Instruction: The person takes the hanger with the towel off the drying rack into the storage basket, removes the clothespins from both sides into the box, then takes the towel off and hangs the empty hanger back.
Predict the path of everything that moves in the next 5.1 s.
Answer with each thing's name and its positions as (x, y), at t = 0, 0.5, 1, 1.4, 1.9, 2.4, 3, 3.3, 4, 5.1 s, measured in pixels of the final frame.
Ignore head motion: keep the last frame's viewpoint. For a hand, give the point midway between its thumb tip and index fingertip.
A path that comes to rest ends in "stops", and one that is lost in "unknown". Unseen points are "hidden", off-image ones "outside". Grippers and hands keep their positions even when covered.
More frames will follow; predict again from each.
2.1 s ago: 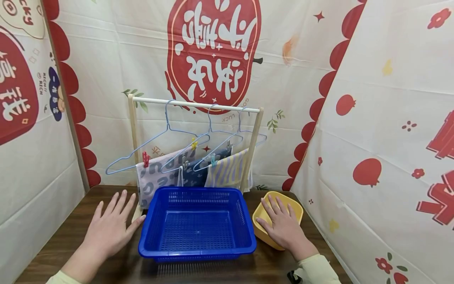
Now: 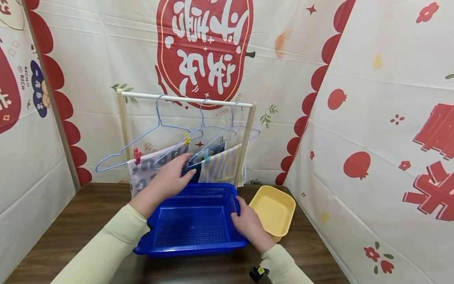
light blue wire hanger: (229, 135) (229, 135) (230, 136) (229, 136) (228, 129) (225, 122) (222, 122) (219, 123) (201, 124) (202, 138)
yellow and lavender striped towel: (221, 165) (221, 165) (225, 167) (224, 168) (222, 164) (220, 160) (219, 160) (215, 162) (199, 164) (194, 183)
teal clothespin: hidden hidden hidden (250, 144) (251, 138) (247, 136) (242, 132) (239, 131) (230, 133) (229, 147)
teal clothespin: (206, 156) (206, 156) (211, 160) (211, 160) (210, 155) (207, 148) (204, 149) (200, 150) (179, 152) (164, 164)
left hand: (202, 162) (215, 154) (217, 153) (215, 152) (213, 147) (210, 140) (206, 140) (202, 141) (181, 140) (165, 153)

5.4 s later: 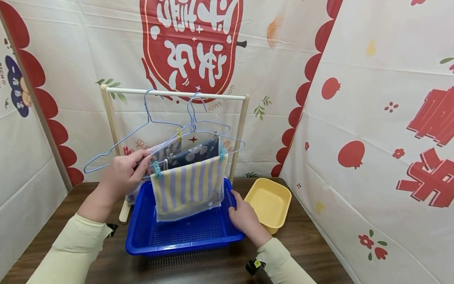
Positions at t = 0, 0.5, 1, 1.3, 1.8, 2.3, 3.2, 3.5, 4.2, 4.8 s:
light blue wire hanger: (194, 143) (194, 157) (194, 174) (195, 182) stops
yellow and lavender striped towel: (189, 187) (190, 201) (190, 214) (190, 219) stops
teal clothespin: (221, 152) (220, 165) (221, 183) (219, 191) stops
teal clothespin: (157, 169) (158, 183) (161, 197) (162, 207) stops
left hand: (158, 161) (160, 176) (163, 192) (163, 198) stops
right hand: (239, 198) (239, 198) (239, 198) (238, 198) (238, 197) (229, 191) stops

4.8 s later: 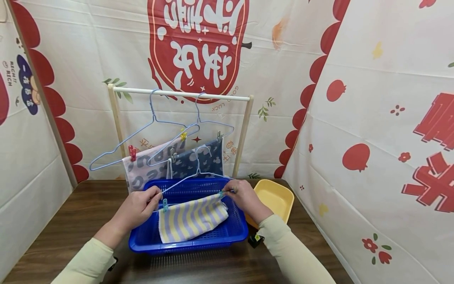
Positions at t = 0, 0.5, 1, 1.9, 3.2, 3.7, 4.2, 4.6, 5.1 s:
teal clothespin: (222, 194) (222, 193) (229, 191) (242, 188) (254, 200) hidden hidden hidden (258, 214)

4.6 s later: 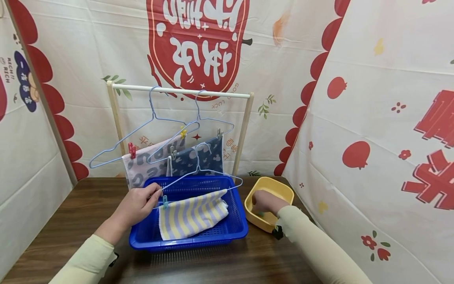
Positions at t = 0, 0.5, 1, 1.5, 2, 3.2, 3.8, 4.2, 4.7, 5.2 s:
teal clothespin: (165, 201) (165, 201) (165, 200) (166, 200) (166, 199) (168, 202) (176, 196) (201, 184) (231, 170) (253, 169)
right hand: (260, 208) (251, 195) (207, 197) (177, 198) (171, 198) (174, 200) (185, 192) (207, 181) (235, 168) (259, 165)

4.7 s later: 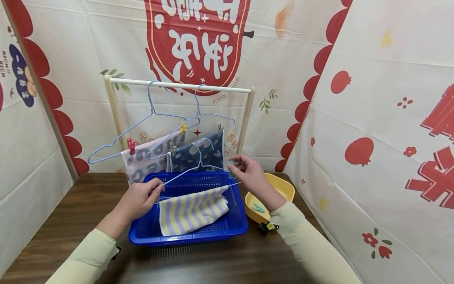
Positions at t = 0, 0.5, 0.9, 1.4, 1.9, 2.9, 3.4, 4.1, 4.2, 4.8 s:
teal clothespin: (231, 167) (253, 165) (265, 170) (264, 173) (264, 175) (262, 185) stops
right hand: (236, 164) (260, 162) (271, 170) (271, 175) (275, 178) (273, 187) (272, 184) (251, 170) (245, 170) (207, 191)

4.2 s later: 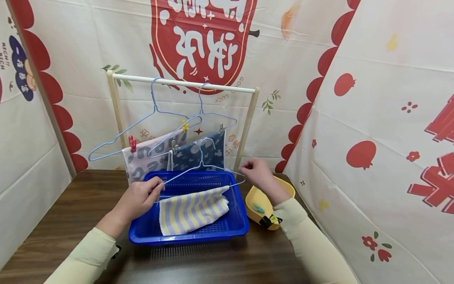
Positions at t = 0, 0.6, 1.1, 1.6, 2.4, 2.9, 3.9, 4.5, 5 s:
light blue wire hanger: (202, 175) (203, 173) (203, 173) (202, 173) (201, 172) (202, 171) (200, 168) stops
yellow and lavender striped towel: (194, 211) (193, 212) (193, 212) (192, 212) (192, 211) (193, 210) (192, 203) (191, 197) (190, 193)
right hand: (247, 170) (208, 190) (205, 192) (203, 195) (203, 193) (204, 189) (202, 179) (204, 174) (207, 170)

